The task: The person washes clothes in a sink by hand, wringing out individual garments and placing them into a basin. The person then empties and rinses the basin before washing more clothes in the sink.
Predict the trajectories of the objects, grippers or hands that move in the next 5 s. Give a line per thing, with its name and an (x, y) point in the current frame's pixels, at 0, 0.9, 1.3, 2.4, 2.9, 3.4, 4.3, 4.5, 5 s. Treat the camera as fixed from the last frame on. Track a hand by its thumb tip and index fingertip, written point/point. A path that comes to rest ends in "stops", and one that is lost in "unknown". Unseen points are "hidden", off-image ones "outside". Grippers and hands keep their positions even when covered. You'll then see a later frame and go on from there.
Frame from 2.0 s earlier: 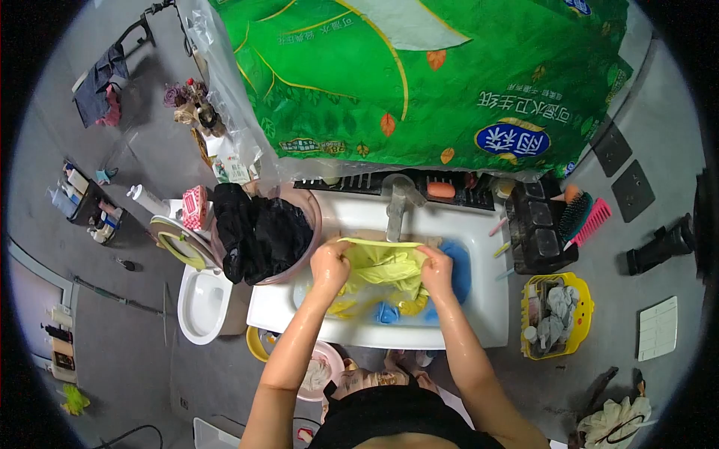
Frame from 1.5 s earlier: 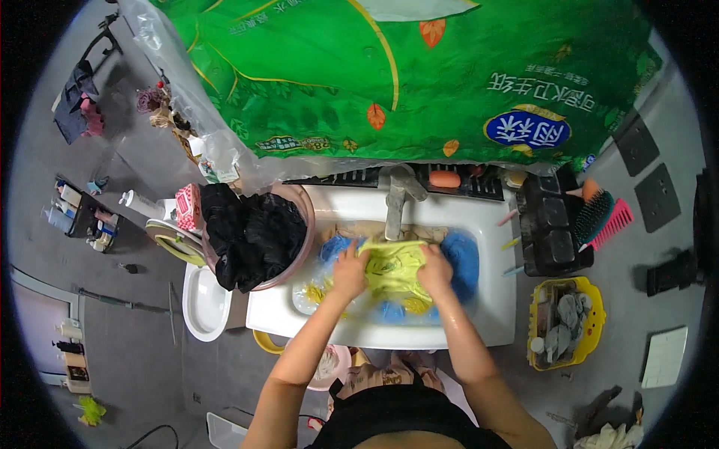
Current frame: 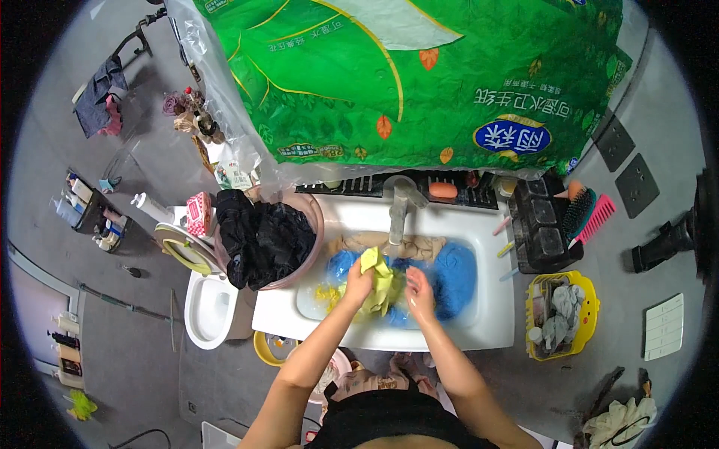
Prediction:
pale lime-yellow garment: (377, 283) (393, 306) (402, 318) (389, 281) (397, 284) (382, 280) (396, 299) (395, 310) (389, 312)
left hand: (372, 270)/(371, 254) (387, 296)/(386, 281) (392, 300)/(390, 295) (374, 283)/(404, 280) (383, 268)/(398, 264) (380, 272)/(390, 270) (393, 287)/(403, 278) (398, 300)/(406, 301) (393, 301)/(370, 283)
right hand: (400, 286)/(412, 266) (401, 299)/(401, 286) (407, 306)/(407, 301) (394, 289)/(402, 277) (412, 283)/(401, 286) (390, 302)/(396, 288) (397, 270)/(387, 272) (382, 283)/(383, 273) (376, 285)/(378, 276)

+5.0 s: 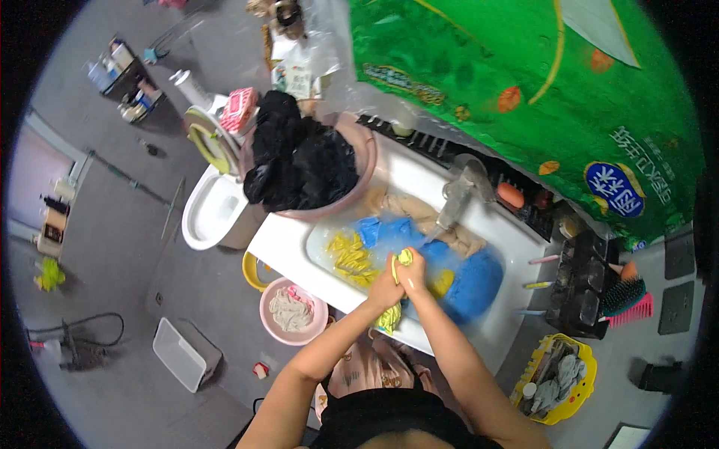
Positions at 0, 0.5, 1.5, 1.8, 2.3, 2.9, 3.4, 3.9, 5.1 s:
pale lime-yellow garment: (395, 290) (268, 326) (298, 301) stops
mustard-yellow printed shirt: (352, 257) (352, 257) (425, 277) (423, 280) (397, 285) (392, 293) (392, 293) (392, 293) (400, 283)
beige garment: (418, 214) (418, 214) (418, 214) (418, 214) (418, 214) (398, 219) (398, 235) (385, 237) (395, 219)
blue garment: (472, 284) (472, 284) (472, 284) (472, 284) (472, 284) (467, 269) (477, 272) stops
left hand: (407, 282)/(391, 252) (278, 324)/(261, 317) (378, 274)/(382, 268) (394, 286)/(389, 285) (413, 256)/(418, 236) (385, 276)/(378, 271) (383, 263)/(386, 254) (374, 270)/(365, 268) (391, 284)/(401, 263)
right hand: (396, 258)/(402, 249) (308, 294)/(311, 280) (427, 276)/(431, 266) (427, 259)/(440, 230) (402, 282)/(413, 279) (413, 252)/(418, 251) (414, 253)/(411, 255) (396, 254)/(405, 248) (410, 274)/(418, 263)

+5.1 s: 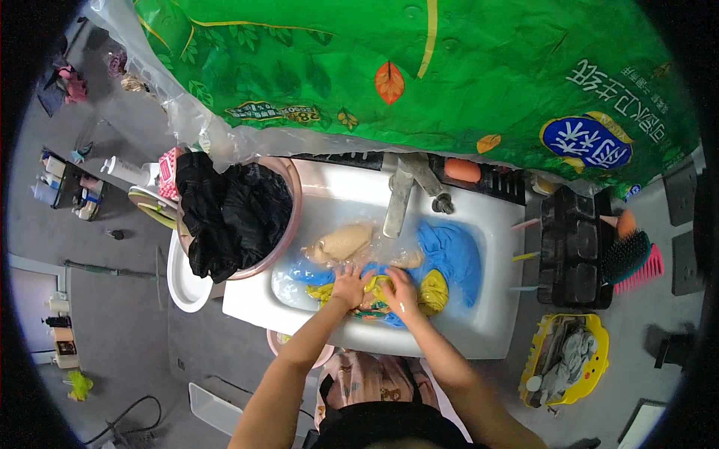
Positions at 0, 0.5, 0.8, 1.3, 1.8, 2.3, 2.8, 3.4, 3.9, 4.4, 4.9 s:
mustard-yellow printed shirt: (376, 294) (388, 288) (398, 286) (399, 287) (388, 282) (390, 276) (383, 276) (390, 279) (388, 283) (383, 276) (374, 282)
metal drain stopper: (443, 203) (443, 203) (443, 233) (438, 197) (427, 210) (419, 219) (409, 224) (468, 296) (497, 322) stops
left hand: (371, 294)/(374, 270) (371, 302)/(378, 284) (366, 295)/(370, 284) (367, 276)/(368, 272) (374, 298)/(380, 281) (348, 288)/(352, 272) (350, 288)/(352, 280) (401, 301)/(410, 300) (408, 320)/(416, 319) (349, 301)/(355, 269) (362, 291)/(361, 290)
right hand: (384, 283)/(388, 269) (400, 275)/(401, 263) (441, 237)/(448, 233) (428, 207)/(434, 207) (415, 251)/(424, 242) (412, 268)/(412, 260) (405, 231)/(412, 223) (465, 304)/(468, 304) (484, 329)/(496, 329) (382, 291)/(394, 269) (401, 278)/(409, 263)

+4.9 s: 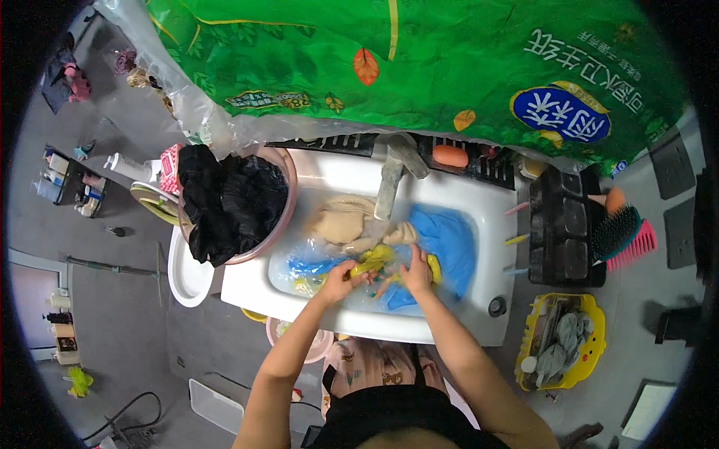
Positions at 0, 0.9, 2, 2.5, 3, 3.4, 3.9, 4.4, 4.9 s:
mustard-yellow printed shirt: (376, 266) (379, 266) (374, 272) (369, 267) (386, 277) (383, 274) (386, 278) (383, 273) (403, 270)
beige garment: (346, 222) (346, 222) (346, 222) (346, 222) (346, 222) (346, 222) (339, 220) (331, 225) (331, 225)
left hand: (364, 275)/(364, 274) (375, 276)/(369, 244) (360, 266)/(357, 256) (391, 260)/(384, 249) (380, 244)/(371, 239) (387, 269)/(384, 250) (358, 251)/(357, 230) (353, 266)/(350, 251) (359, 268)/(357, 265)
right hand: (403, 264)/(411, 249) (385, 267)/(398, 248) (381, 267)/(394, 255) (398, 239)/(384, 244) (401, 255)/(400, 254) (397, 268)/(404, 249) (425, 200)/(427, 170) (400, 265)/(411, 249) (443, 243)/(445, 235)

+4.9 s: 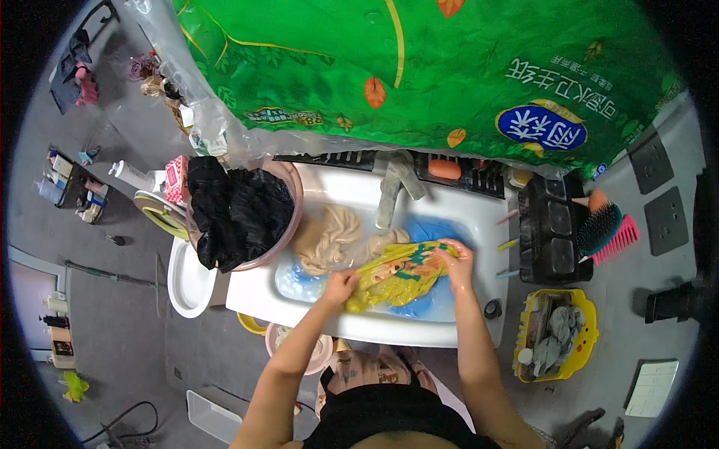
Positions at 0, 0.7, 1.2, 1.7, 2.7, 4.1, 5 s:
mustard-yellow printed shirt: (399, 275) (379, 276) (364, 255) (364, 255) (364, 287) (358, 282) (362, 290)
left hand: (357, 278)/(355, 275) (341, 276)/(339, 277) (377, 255)/(370, 249) (369, 279)/(360, 274) (350, 290)/(351, 273) (305, 259)/(304, 258) (343, 291)/(351, 283)
right hand: (435, 250)/(437, 243) (417, 276)/(418, 266) (381, 251)/(387, 249) (377, 265)/(383, 262) (411, 287)/(406, 275) (433, 261)/(430, 262) (418, 287)/(423, 269)

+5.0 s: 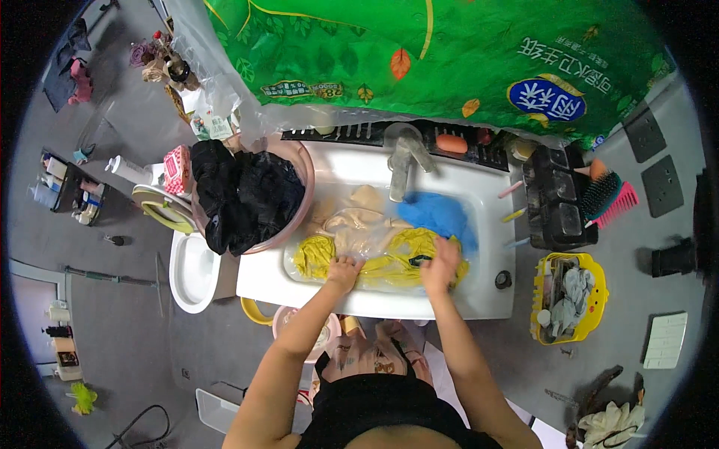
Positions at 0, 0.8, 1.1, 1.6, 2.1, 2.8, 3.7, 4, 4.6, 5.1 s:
mustard-yellow printed shirt: (391, 257) (336, 275) (335, 268) (379, 254) (376, 245) (383, 235) (391, 238) (370, 274) (359, 278) (348, 275)
left hand: (356, 271)/(363, 262) (361, 243)/(401, 260) (340, 233)/(375, 222) (371, 225)/(393, 220) (369, 220)/(386, 218) (371, 228)/(380, 227) (386, 238)/(389, 241) (375, 263)/(382, 265) (383, 268)/(392, 268) (360, 242)/(371, 245)
right hand: (431, 261)/(436, 243) (387, 234)/(383, 225) (389, 249)/(382, 234) (416, 257)/(403, 260) (399, 256)/(396, 253) (401, 251)/(409, 229) (399, 243)/(385, 245) (376, 239)/(371, 243) (381, 255)/(387, 245) (395, 245)/(393, 243)

